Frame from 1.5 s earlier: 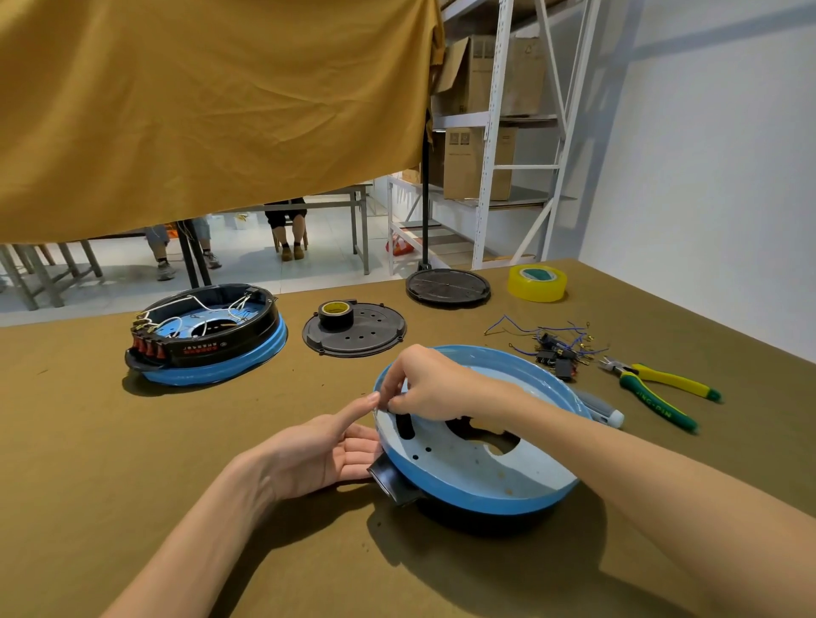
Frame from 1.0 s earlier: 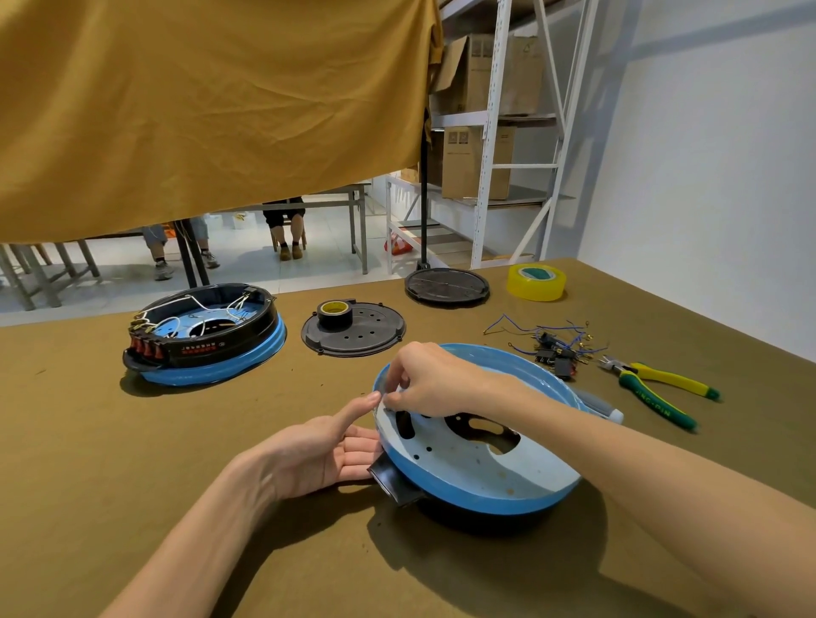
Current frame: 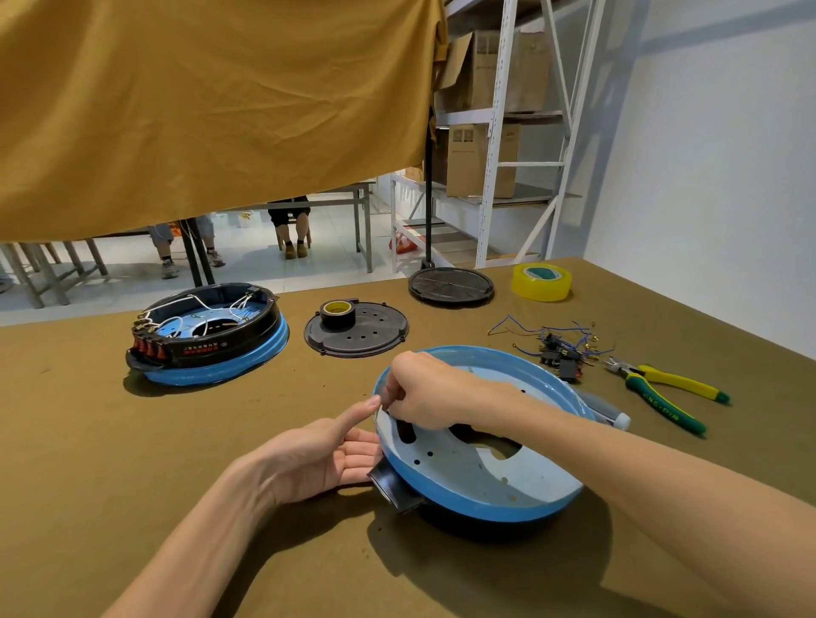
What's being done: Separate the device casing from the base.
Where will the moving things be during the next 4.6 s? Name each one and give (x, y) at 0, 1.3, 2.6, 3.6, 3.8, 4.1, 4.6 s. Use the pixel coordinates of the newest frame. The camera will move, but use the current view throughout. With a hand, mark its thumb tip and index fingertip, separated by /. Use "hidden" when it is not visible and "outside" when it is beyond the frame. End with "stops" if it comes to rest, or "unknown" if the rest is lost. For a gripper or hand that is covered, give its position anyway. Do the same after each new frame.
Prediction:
round blue casing with black base: (485, 437) (486, 437) (484, 436) (478, 422) stops
left hand: (388, 405)/(390, 443) (386, 403)/(392, 442) (391, 403)/(393, 442) (373, 417)/(387, 418) (376, 406)/(388, 410) (375, 411)/(388, 411) (378, 399)/(389, 406)
right hand: (388, 403)/(385, 410) (383, 400)/(384, 408) (393, 396)/(377, 402) (387, 374)/(377, 379) (380, 376)/(379, 370) (379, 370)/(384, 378) (386, 366)/(379, 361)

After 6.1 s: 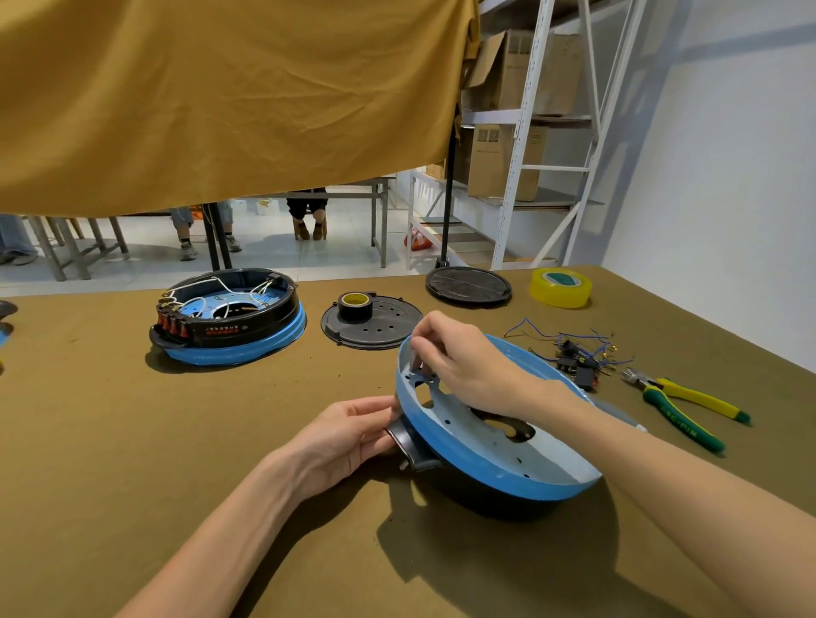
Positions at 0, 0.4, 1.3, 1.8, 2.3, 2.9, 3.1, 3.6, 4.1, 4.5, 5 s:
round blue casing with black base: (497, 424) (488, 427) (484, 425) (486, 422) (514, 388) (501, 409) (502, 411) (502, 411) (491, 407) stops
long silver screw: (416, 362) (437, 360) hidden hidden hidden hidden hidden hidden hidden hidden (680, 427)
small silver nut: hidden hidden hidden hidden (405, 467) (444, 437) (458, 425) (498, 394) hidden hidden hidden
left hand: (395, 415)/(406, 402) (392, 404)/(407, 409) (402, 378)/(402, 408) (405, 368)/(405, 407) (393, 355)/(404, 374) (382, 411)/(387, 407) (422, 393)/(410, 363) (497, 405)/(491, 362) (409, 365)/(396, 343) (408, 368)/(411, 357) (406, 368)/(418, 365)
right hand: (414, 339)/(412, 345) (439, 329)/(435, 339) (597, 369)/(592, 370) (500, 367)/(501, 370) (467, 386)/(454, 341) (453, 472)/(434, 426) (449, 388)/(447, 393) (494, 389)/(488, 397) (605, 386)/(602, 392) (604, 388)/(604, 394) (652, 413)/(654, 409)

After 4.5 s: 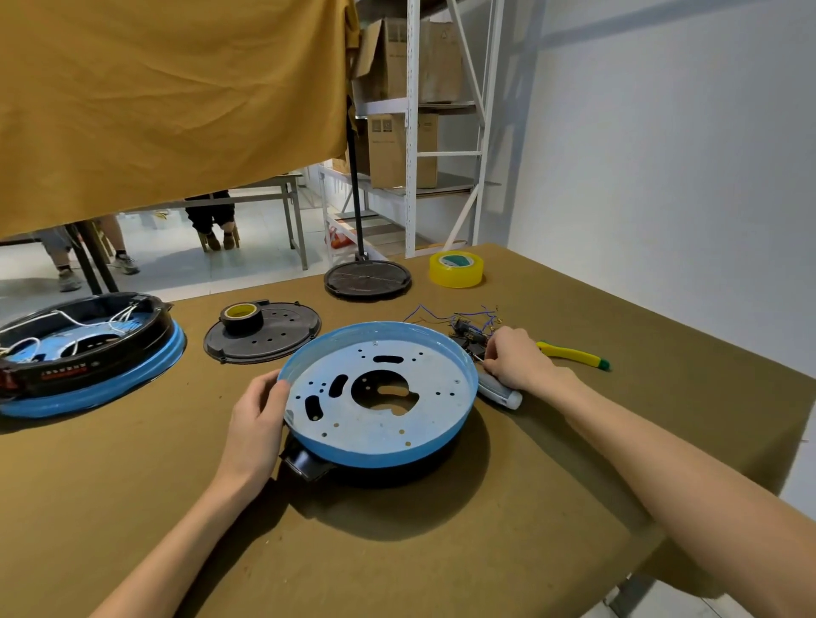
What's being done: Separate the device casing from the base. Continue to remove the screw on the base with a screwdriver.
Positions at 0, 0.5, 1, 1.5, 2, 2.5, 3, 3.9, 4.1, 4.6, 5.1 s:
round blue casing with black base: (379, 400) (376, 399) (377, 398) (375, 398) (376, 398) (360, 408) (372, 389) (390, 377) (387, 366) (388, 350) (388, 350)
gray and white screwdriver: (493, 386) (493, 386) (493, 386) (493, 386) (493, 384) (454, 341) (395, 368) (403, 354) (400, 342) (378, 368) (383, 367)
left hand: (283, 377)/(290, 364) (283, 377)/(298, 371) (282, 377)/(295, 372) (279, 379)/(293, 372) (281, 378)/(302, 384) (255, 377)/(278, 390) (290, 386)/(293, 367) (308, 388)/(310, 395) (304, 370)/(303, 379) (308, 370)/(310, 374) (303, 345)/(316, 353)
right hand: (489, 359)/(490, 365) (527, 376)/(531, 372) (563, 361)/(571, 364) (522, 375)/(517, 374) (479, 360)/(491, 359) (461, 337)/(461, 355) (403, 371)/(406, 374) (409, 363)/(414, 353) (405, 347)/(409, 340) (393, 371)/(388, 361) (404, 369)/(396, 357)

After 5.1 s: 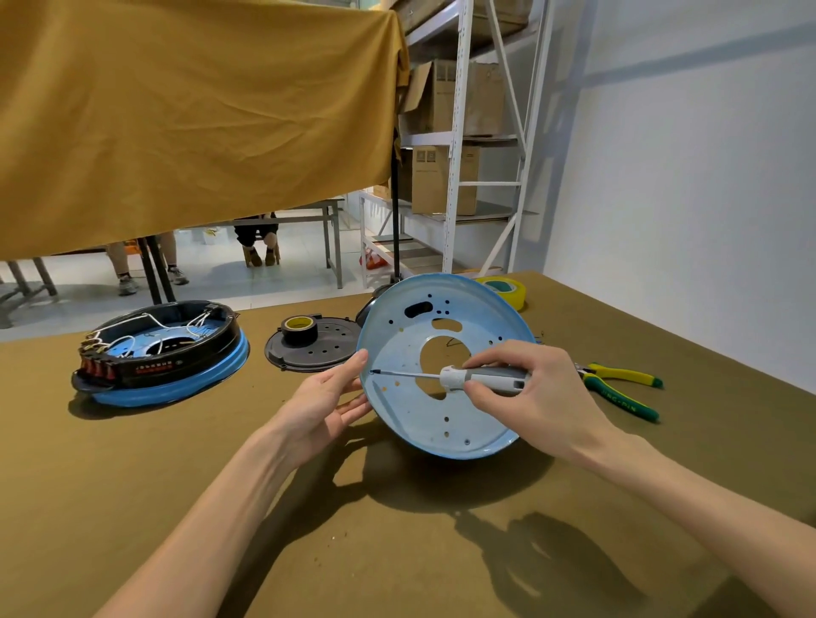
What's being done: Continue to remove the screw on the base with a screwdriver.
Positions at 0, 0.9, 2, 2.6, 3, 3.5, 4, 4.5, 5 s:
round blue casing with black base: (446, 366) (434, 357) (424, 345) (416, 344) (415, 343) (408, 348) (408, 351) stops
gray and white screwdriver: (459, 378) (475, 324) (484, 298) (466, 305) (466, 308) (444, 313) (429, 289) (420, 280) (407, 288)
left hand: (372, 356)/(379, 365) (379, 322)/(351, 302) (404, 340)/(357, 285) (388, 336)/(367, 309) (385, 332)/(359, 300) (367, 331)/(345, 310) (364, 336)/(338, 316) (356, 336)/(338, 325) (351, 339)/(322, 327)
right hand: (468, 383)/(462, 371) (486, 300)/(478, 344) (477, 308)/(498, 310) (461, 301)/(493, 328) (466, 307)/(507, 328) (448, 318)/(463, 326) (436, 270)/(446, 279) (424, 283)/(421, 256) (392, 284)/(420, 267)

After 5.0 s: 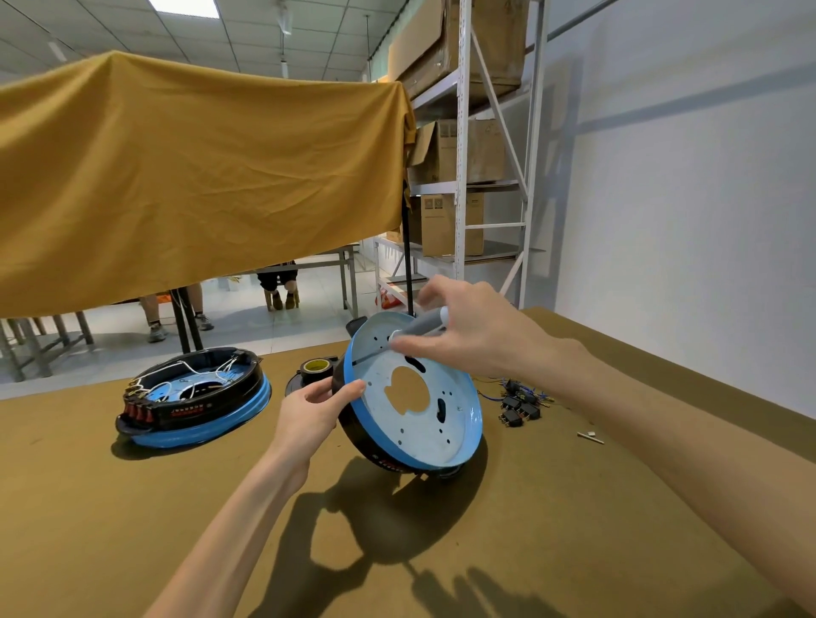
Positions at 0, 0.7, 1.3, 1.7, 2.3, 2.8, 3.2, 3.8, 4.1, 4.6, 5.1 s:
round blue casing with black base: (411, 392) (434, 414) (441, 422) (439, 424) (442, 427) (448, 434) stops
gray and white screwdriver: (408, 334) (400, 326) (393, 341) (393, 349) (388, 352) (375, 354) stops
left hand: (361, 380)/(336, 369) (366, 395)/(363, 401) (374, 402)/(362, 420) (368, 408)/(363, 425) (373, 420)/(370, 439) (379, 432)/(382, 453) stops
right hand: (393, 331)/(419, 315) (400, 330)/(397, 291) (392, 334)/(393, 322) (402, 352)/(391, 330) (370, 324)/(396, 320) (379, 346)/(366, 322) (370, 347)/(365, 319) (374, 344)/(368, 327) (359, 332)/(371, 326) (358, 342)/(358, 316) (347, 327)/(386, 325)

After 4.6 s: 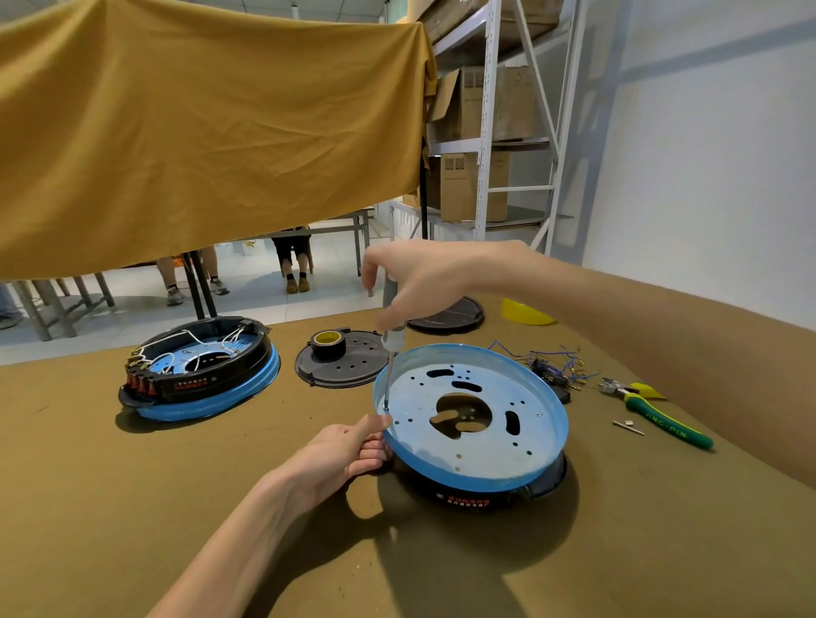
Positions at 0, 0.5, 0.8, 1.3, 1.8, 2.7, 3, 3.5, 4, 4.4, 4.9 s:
round blue casing with black base: (471, 422) (471, 422) (471, 423) (471, 423) (471, 422) (471, 420) (469, 420) (440, 414) (441, 416) (446, 418) (447, 420)
gray and white screwdriver: (393, 334) (395, 335) (391, 337) (395, 337) (396, 337) (447, 325) (507, 343) (565, 401) (580, 413) stops
long silver screw: hidden hidden hidden hidden hidden (385, 401) (386, 402) (361, 394) (363, 396) (373, 384) (385, 367)
left hand: (391, 416)/(394, 440) (391, 416)/(395, 439) (391, 416)/(395, 440) (392, 416)/(393, 441) (393, 416)/(394, 439) (392, 415)/(395, 433) (391, 413)/(393, 429) (365, 398)/(365, 418) (368, 406)/(366, 417) stops
right hand: (372, 318)/(372, 288) (359, 301)/(404, 299) (367, 319)/(392, 300) (375, 307)/(388, 299) (383, 328)/(380, 306) (452, 312)/(462, 308) (518, 337)/(522, 341) (565, 408)/(567, 401) (495, 370)/(486, 367) (357, 390)/(354, 388) (391, 354)/(386, 353)

